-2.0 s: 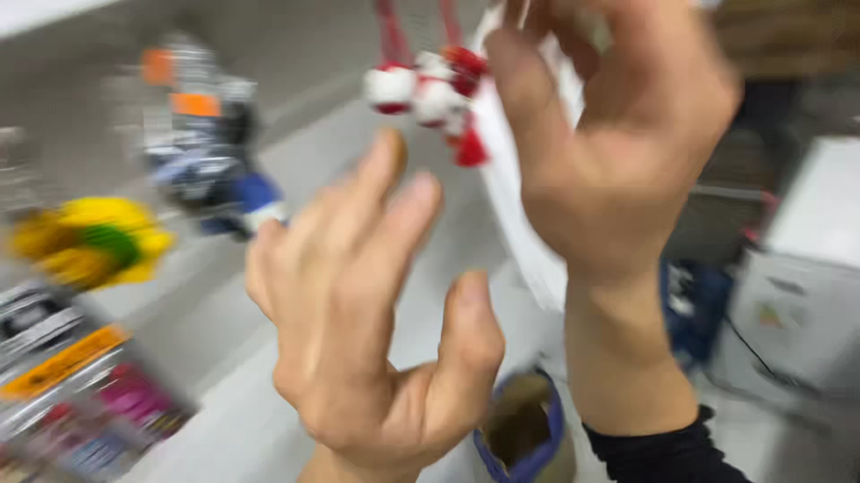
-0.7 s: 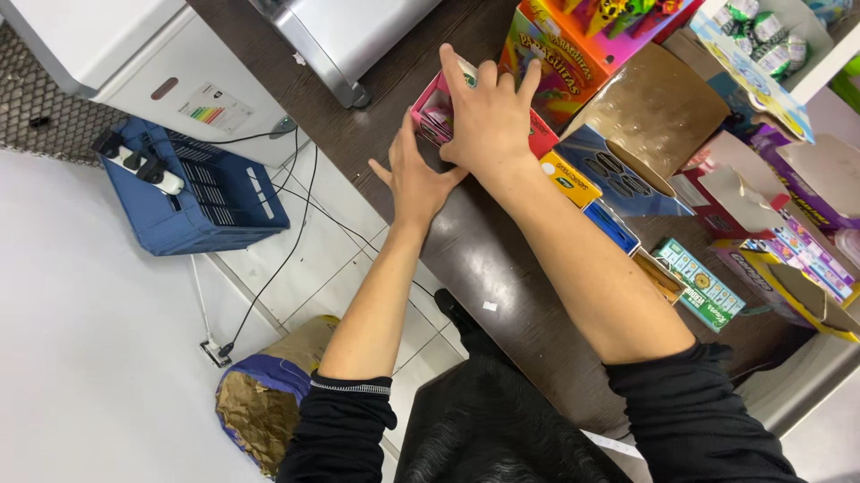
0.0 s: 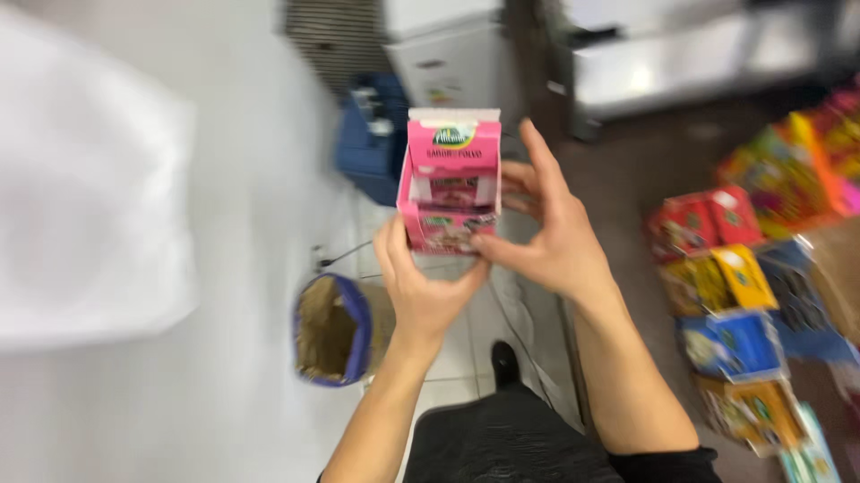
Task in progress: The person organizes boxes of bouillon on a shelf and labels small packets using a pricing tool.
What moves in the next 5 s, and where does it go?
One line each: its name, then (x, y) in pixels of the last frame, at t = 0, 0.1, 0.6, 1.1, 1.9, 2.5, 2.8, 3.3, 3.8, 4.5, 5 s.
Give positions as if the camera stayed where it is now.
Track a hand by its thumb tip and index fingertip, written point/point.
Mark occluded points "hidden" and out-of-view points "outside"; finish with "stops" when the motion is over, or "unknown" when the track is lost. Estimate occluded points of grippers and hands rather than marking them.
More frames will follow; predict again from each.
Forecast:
pink Panceta seasoning box: (450, 185) (365, 229) hidden hidden hidden hidden hidden hidden hidden hidden hidden
left hand: (486, 250)/(400, 213) (419, 300)/(305, 284) unknown
right hand: (476, 240)/(522, 124) (403, 297)/(426, 163) unknown

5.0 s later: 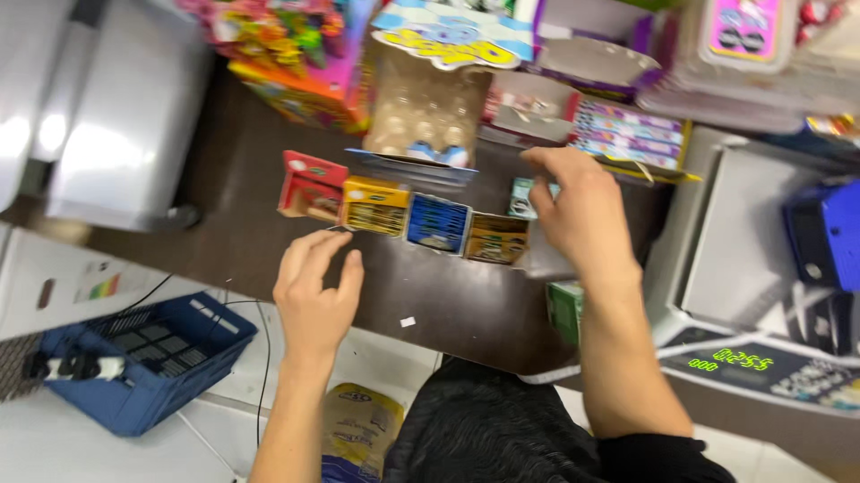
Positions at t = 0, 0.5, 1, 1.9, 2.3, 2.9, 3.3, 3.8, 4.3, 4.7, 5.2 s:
green Knorr vegetable bouillon box: (524, 199) (543, 199) (587, 189) (611, 243) (583, 244) outside outside hidden hidden hidden hidden
left hand: (350, 248)/(349, 236) (490, 276)/(498, 279) (504, 268)/(511, 261) (573, 261)/(538, 196) (542, 267)/(503, 199) outside unknown
right hand: (536, 182)/(521, 162) (573, 228)/(559, 184) (594, 225)/(603, 173) (648, 284)/(724, 228) (653, 267)/(694, 212) outside/(230, 438) unknown

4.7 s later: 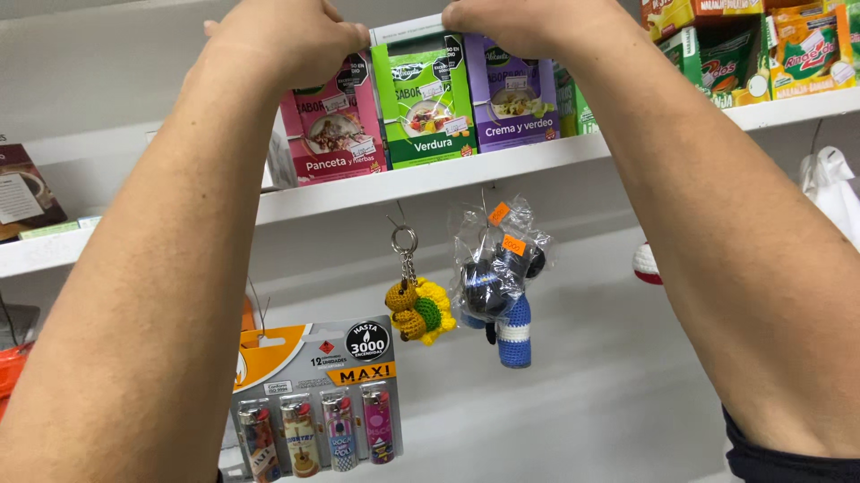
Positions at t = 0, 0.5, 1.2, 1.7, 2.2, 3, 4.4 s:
left hand: (363, 24)/(355, 64) (317, 30)/(350, 46) outside unknown
right hand: (448, 15)/(479, 30) (464, 9)/(478, 27) outside unknown

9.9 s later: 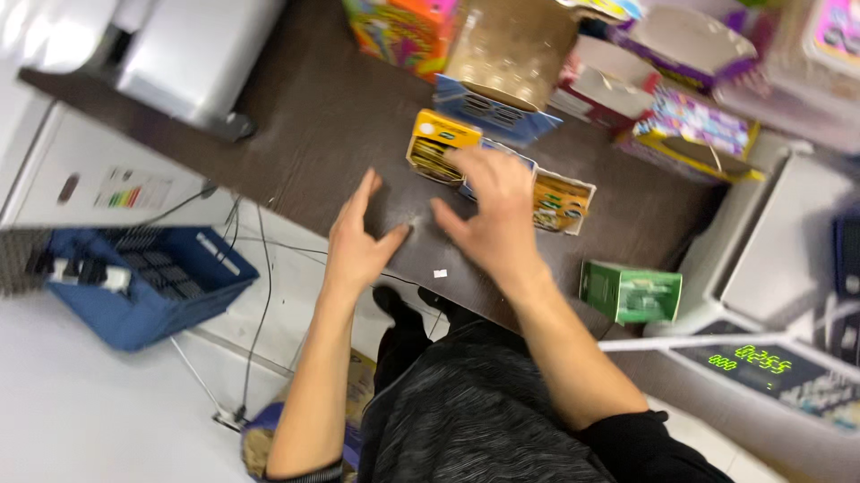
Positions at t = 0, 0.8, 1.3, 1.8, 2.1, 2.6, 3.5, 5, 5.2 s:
yellow Gallina seasoning box: (441, 148) (449, 146) (406, 154) (240, 351) outside hidden hidden hidden hidden
left hand: (402, 233)/(370, 171) (428, 175)/(434, 116) (400, 214)/(381, 140) (320, 398)/(206, 386) outside unknown
right hand: (435, 205)/(442, 158) (464, 187)/(483, 109) (425, 191)/(467, 151) (340, 384)/(282, 294) outside unknown

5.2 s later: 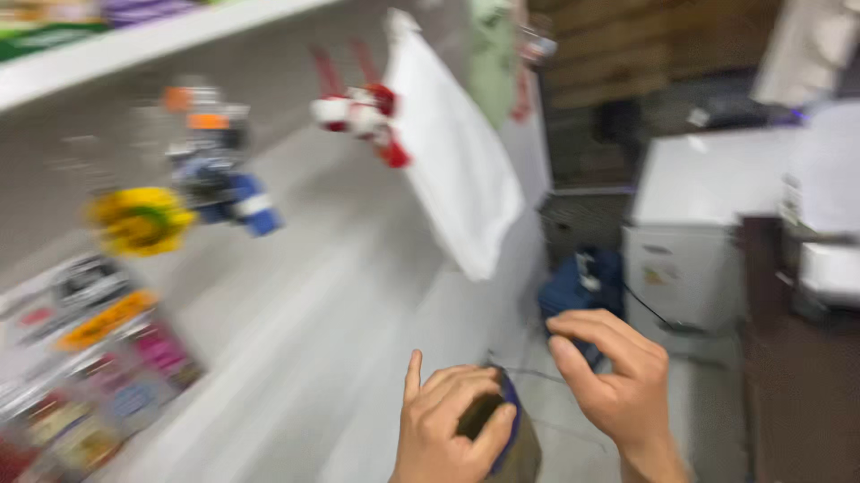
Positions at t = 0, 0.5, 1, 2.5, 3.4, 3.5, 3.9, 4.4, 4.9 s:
blue 4 Quesos seasoning box: outside outside outside (760, 338) (189, 444) outside hidden hidden hidden
left hand: (511, 412)/(502, 398) (789, 455)/(792, 439) outside (726, 373)/(702, 317) outside outside unknown
right hand: (560, 333)/(553, 335) outside outside (791, 348)/(834, 353) outside/(258, 365) outside/(163, 390) outside unknown

